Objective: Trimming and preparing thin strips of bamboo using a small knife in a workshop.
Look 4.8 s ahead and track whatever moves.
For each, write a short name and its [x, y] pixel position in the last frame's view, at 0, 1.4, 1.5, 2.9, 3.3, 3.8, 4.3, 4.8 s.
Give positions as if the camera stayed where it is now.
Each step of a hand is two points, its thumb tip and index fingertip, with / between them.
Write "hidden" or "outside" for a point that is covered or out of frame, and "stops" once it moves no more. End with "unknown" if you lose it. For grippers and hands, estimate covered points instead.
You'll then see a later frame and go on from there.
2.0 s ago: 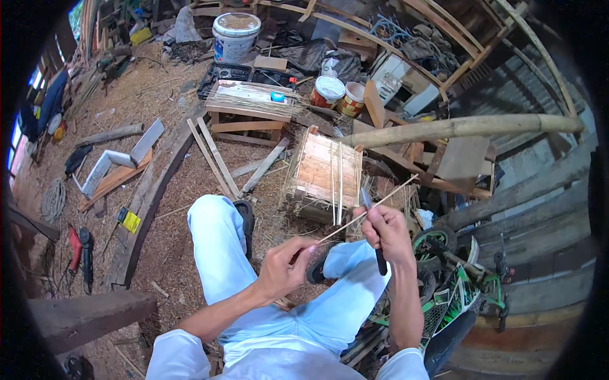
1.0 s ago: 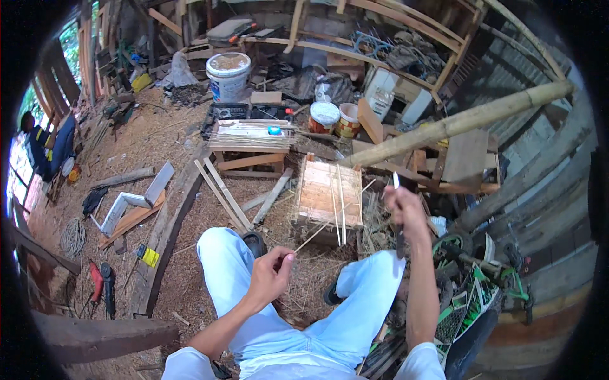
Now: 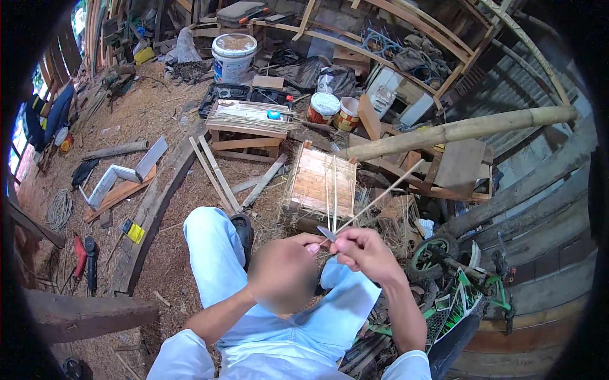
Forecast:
small knife with dark handle: [344, 247] [345, 242] [351, 234] [356, 227] [343, 231] [386, 210] [349, 232] [350, 241]
thin bamboo strip: [366, 208] [358, 211] [354, 208] [338, 212] [338, 215] [329, 228] [316, 218] [324, 232]
left hand: [316, 246]/[326, 241] [314, 246]/[323, 247] [313, 244]/[324, 244] [302, 248]/[310, 248] [300, 251]/[309, 251] [291, 256]/[299, 257] [289, 248]/[298, 247] [310, 246]/[321, 239]
right hand: [342, 233]/[339, 243] [341, 234]/[336, 242] [344, 226]/[339, 236] [347, 211]/[342, 220] [338, 219]/[335, 227] [378, 186]/[373, 194] [350, 202]/[335, 197] [346, 219]/[330, 216]

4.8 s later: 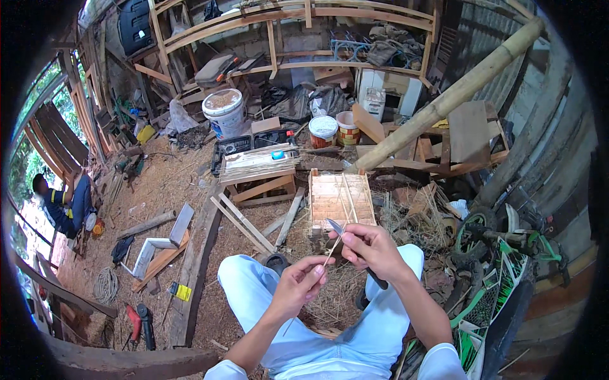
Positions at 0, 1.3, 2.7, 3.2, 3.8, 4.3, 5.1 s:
small knife with dark handle: [356, 252] [358, 259] [407, 196] [369, 239] [372, 225] [378, 206] [366, 235]
thin bamboo strip: [332, 250] [346, 218] [350, 235] [347, 225] stops
left hand: [322, 266]/[332, 257] [329, 254]/[338, 239] [334, 264]/[341, 252] [337, 258]/[342, 245] [333, 260]/[342, 251] [327, 262]/[337, 254] [331, 260]/[335, 250]
right hand: [344, 233]/[332, 235] [350, 258]/[347, 241] [398, 190]/[398, 181] [360, 238]/[358, 225] [367, 223]/[366, 209] [373, 197]/[373, 187] [359, 231]/[356, 220]

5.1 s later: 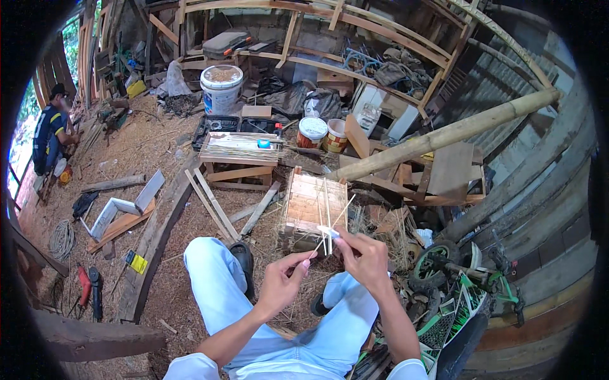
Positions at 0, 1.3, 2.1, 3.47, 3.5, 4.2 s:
small knife with dark handle: [347, 243] [341, 269] [372, 243] [339, 272] [338, 272] [347, 262]
thin bamboo strip: [328, 231] [339, 240] [336, 250] [316, 250] [316, 250] [321, 252]
left hand: [309, 261]/[314, 251] [315, 268]/[319, 261] [313, 273]/[319, 268] [306, 265]/[315, 251] [306, 264]/[315, 251] [306, 276]/[314, 265]
right hand: [341, 238]/[341, 226] [331, 266]/[329, 253] [361, 232]/[362, 224] [323, 270]/[324, 255] [324, 268]/[325, 253] [335, 255]/[337, 244]

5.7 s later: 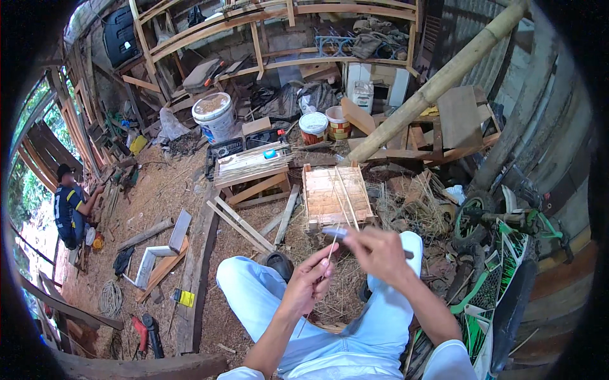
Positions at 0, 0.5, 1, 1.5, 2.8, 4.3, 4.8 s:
small knife with dark handle: [364, 241] [375, 228] [360, 244] [388, 200] [396, 194] [353, 246] [345, 233]
thin bamboo strip: [333, 246] [342, 239] [332, 235] [350, 248] [332, 243] [310, 200] [308, 191]
left hand: [326, 260]/[333, 243] [330, 265]/[337, 248] [323, 255]/[331, 241] [334, 275]/[342, 260] [322, 267]/[324, 254] [315, 209]/[318, 203] [310, 193]/[312, 191]
right hand: [352, 239]/[350, 227] [361, 223]/[361, 212] [346, 243]/[343, 229] [379, 193]/[379, 185] [381, 189]/[379, 188] [336, 240]/[335, 235] [335, 229]/[334, 225]

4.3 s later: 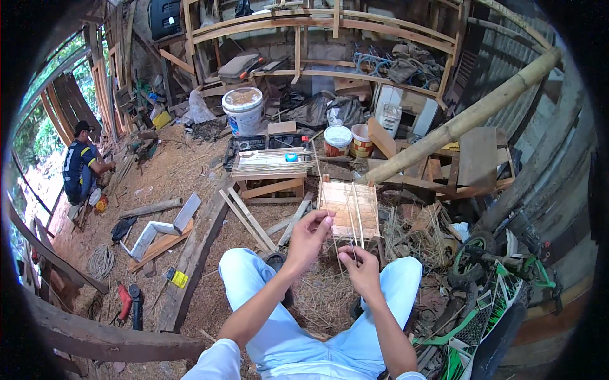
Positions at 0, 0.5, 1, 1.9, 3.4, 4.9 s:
small knife with dark handle: [357, 260] [351, 247] [353, 213] [328, 219] [335, 249] [329, 226]
thin bamboo strip: [326, 209] [325, 200] [320, 169] [330, 197] [325, 209] [327, 200]
left hand: [330, 218]/[333, 213] [328, 202]/[329, 201] [326, 167]/[327, 163] [328, 187]/[329, 182] [321, 186]/[320, 183] [328, 184]/[327, 181]
right hand: [342, 252]/[341, 247] [342, 242]/[342, 238] [351, 219]/[350, 213] [331, 234]/[334, 228] [335, 253]/[337, 249] [328, 236]/[331, 235]

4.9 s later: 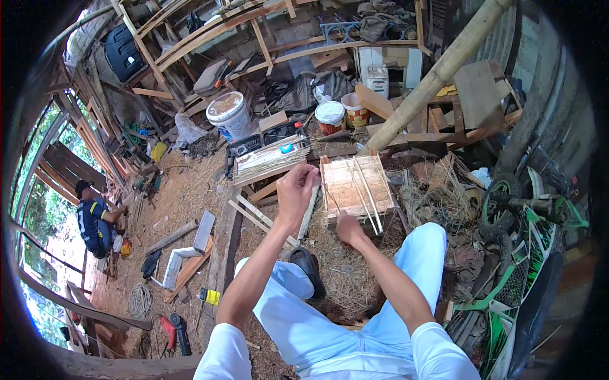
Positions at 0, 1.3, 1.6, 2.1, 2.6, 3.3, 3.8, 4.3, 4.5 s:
small knife with dark handle: [338, 209] [360, 192] [351, 206] [386, 221] [376, 234] [367, 236] [392, 177] [362, 232] [364, 229]
thin bamboo strip: [324, 185] [336, 210] [342, 186] [343, 172] [356, 179] [365, 187] [366, 195] [353, 189] [353, 184]
left hand: [314, 170]/[313, 168] [314, 212]/[312, 212] [345, 233]/[351, 231] [333, 236]/[340, 218] [336, 247]/[343, 225] [339, 253]/[350, 234] [340, 256]/[352, 239] [334, 246]/[344, 225] [334, 246]/[346, 227]
right hand: [339, 220]/[342, 218] [352, 182]/[346, 186] [345, 203]/[343, 206] [381, 219]/[376, 200] [374, 233]/[368, 213] [370, 227]/[362, 211] [399, 180]/[396, 167] [361, 229]/[355, 214] [364, 227]/[355, 212]

